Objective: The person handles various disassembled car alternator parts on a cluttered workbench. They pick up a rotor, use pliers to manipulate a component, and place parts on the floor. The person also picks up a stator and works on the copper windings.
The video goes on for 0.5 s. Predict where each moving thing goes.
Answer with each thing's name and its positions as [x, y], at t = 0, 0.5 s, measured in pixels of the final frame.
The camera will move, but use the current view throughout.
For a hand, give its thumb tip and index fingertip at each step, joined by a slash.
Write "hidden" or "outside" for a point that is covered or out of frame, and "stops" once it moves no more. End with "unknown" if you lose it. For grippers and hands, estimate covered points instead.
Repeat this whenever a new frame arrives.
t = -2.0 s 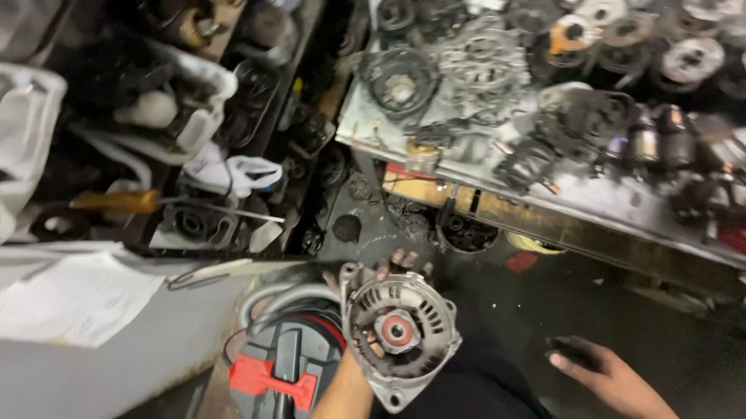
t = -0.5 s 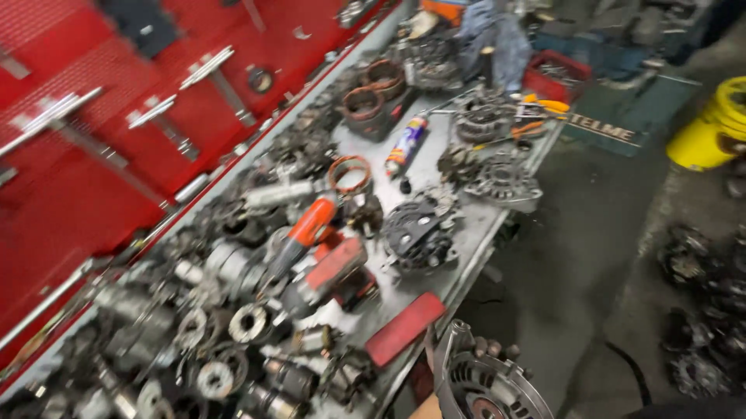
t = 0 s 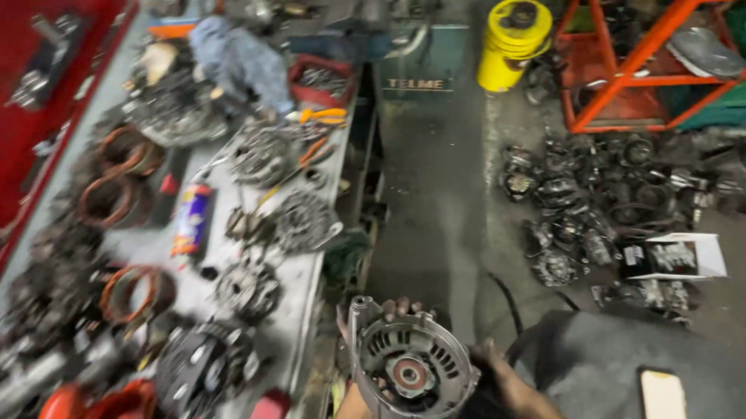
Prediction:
silver alternator housing with red bearing: [409, 367] [485, 218]
left hand: [364, 308]/[404, 307] [420, 168]/[474, 184]
right hand: [483, 349]/[462, 352] [520, 260]/[487, 277]

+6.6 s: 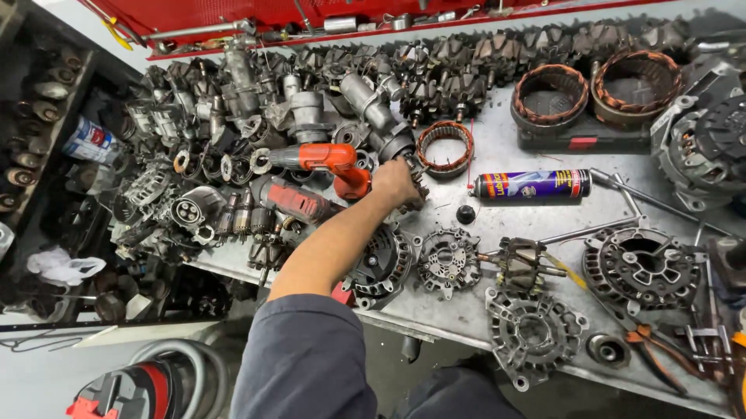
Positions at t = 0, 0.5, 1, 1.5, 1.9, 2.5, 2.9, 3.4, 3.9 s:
rusty alternator rotor with fan: [410, 190] [408, 187] [444, 177] outside outside outside outside outside outside
left hand: [419, 203]/[396, 169] [411, 207]/[398, 162] [447, 217]/[424, 149] outside/[702, 382] outside outside outside outside outside

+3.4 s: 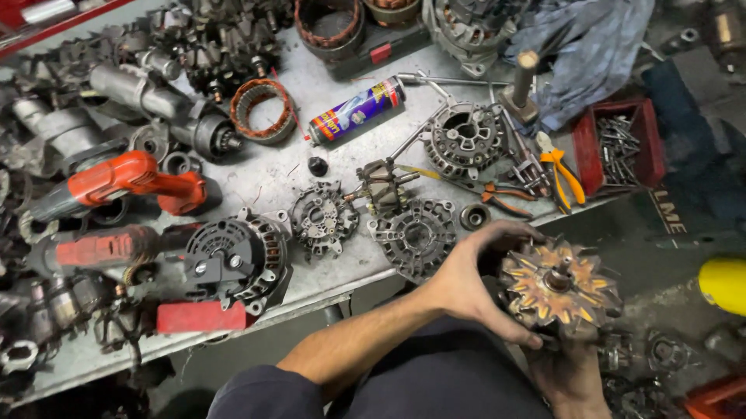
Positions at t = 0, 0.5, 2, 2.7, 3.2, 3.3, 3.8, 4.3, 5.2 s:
rusty alternator rotor with fan: [557, 291] [538, 289] [557, 261] [516, 270] [519, 271] [525, 276] [502, 282] [487, 281] [474, 262]
small dark pulley: hidden hidden [566, 330] [565, 328] [564, 328] [569, 330] [537, 354] [542, 341] [523, 329]
left hand: [526, 336]/[531, 242] [501, 330]/[520, 243] [461, 249]/[538, 214] [453, 228]/[539, 229] [482, 254]/[529, 227] [492, 262]/[530, 232] [459, 252]/[515, 241] [436, 241]/[497, 236] [427, 233]/[477, 226]
right hand: [567, 326]/[556, 297] [582, 332]/[560, 308] [542, 322]/[553, 307] [537, 338]/[541, 307] [533, 328]/[544, 312] [538, 323]/[547, 307] [544, 333]/[532, 313] [512, 348]/[522, 320] [516, 324]/[528, 283]

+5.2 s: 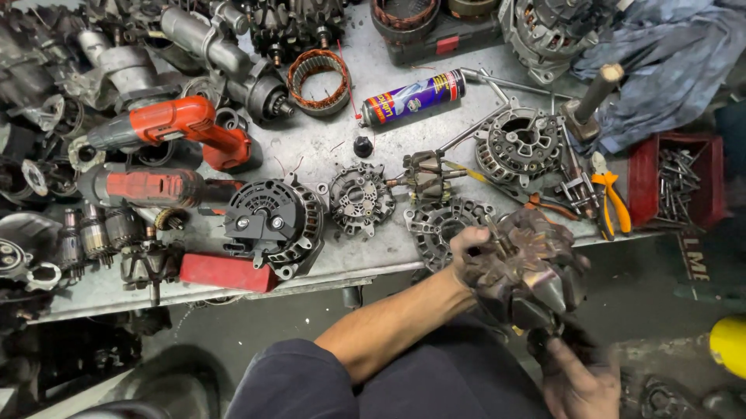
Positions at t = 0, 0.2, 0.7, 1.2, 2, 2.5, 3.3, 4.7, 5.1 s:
rusty alternator rotor with fan: [522, 270] [527, 276] [531, 281] [514, 271] [520, 272] [532, 289] [529, 283] [543, 307] [543, 310]
small dark pulley: [559, 347] [579, 345] [564, 343] [560, 338] [549, 345] hidden hidden hidden hidden
left hand: [482, 233]/[536, 233] [487, 237]/[533, 233] [491, 254]/[528, 240] [475, 227]/[522, 233] [478, 244]/[518, 230] [497, 262]/[529, 245] [497, 248]/[538, 240] [509, 276]/[550, 270] [506, 279]/[556, 281]
right hand: [553, 341]/[571, 302] [541, 343]/[560, 308] [546, 341]/[566, 306] [534, 345]/[551, 304] [571, 329]/[539, 306] [537, 347]/[564, 298] [547, 342]/[548, 309] [598, 339]/[591, 274] [594, 354]/[600, 285]

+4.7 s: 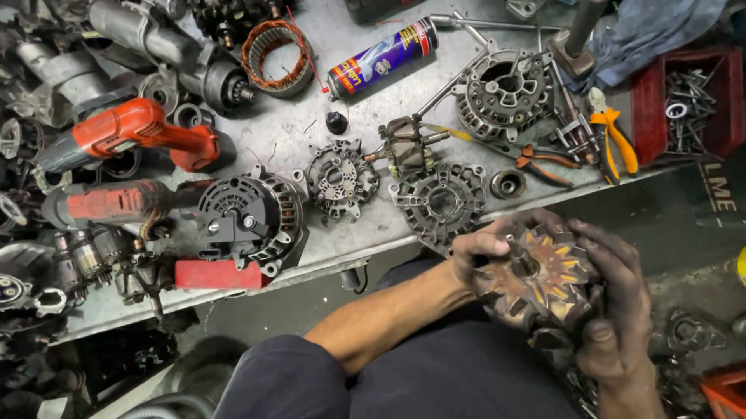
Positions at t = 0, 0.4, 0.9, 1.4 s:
rusty alternator rotor with fan: [536, 279] [535, 285] [562, 280] [639, 314]
left hand: [499, 247]/[545, 234] [496, 252]/[551, 246] [534, 243]/[570, 236] [590, 266]/[634, 279]
right hand: [593, 316]/[584, 239] [587, 336]/[593, 255] [639, 318]/[623, 250] outside/[703, 297]

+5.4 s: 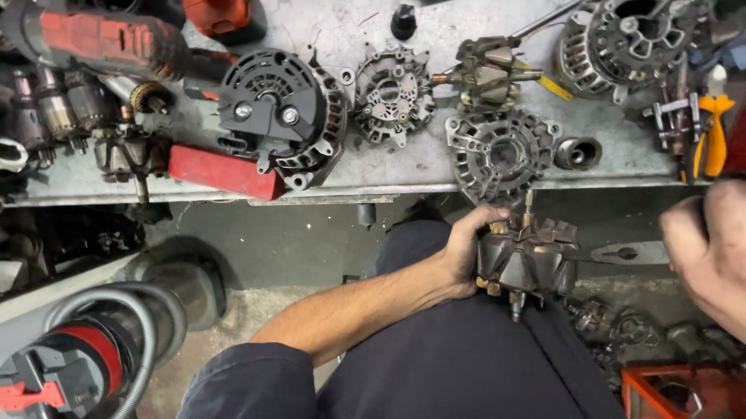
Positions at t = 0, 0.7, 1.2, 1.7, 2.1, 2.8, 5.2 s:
rusty alternator rotor with fan: [526, 258] [526, 281] [521, 270] [513, 264] [519, 266] [635, 277] [648, 332]
long-nose pliers with orange-black handles: [653, 253] hidden hidden [676, 243] [643, 159] [706, 203] hidden
left hand: [504, 211]/[536, 223] [498, 234]/[540, 231] [494, 226]/[535, 228] [488, 220]/[535, 223] [493, 216]/[540, 226] [662, 234]/[648, 252] [643, 347]/[641, 343]

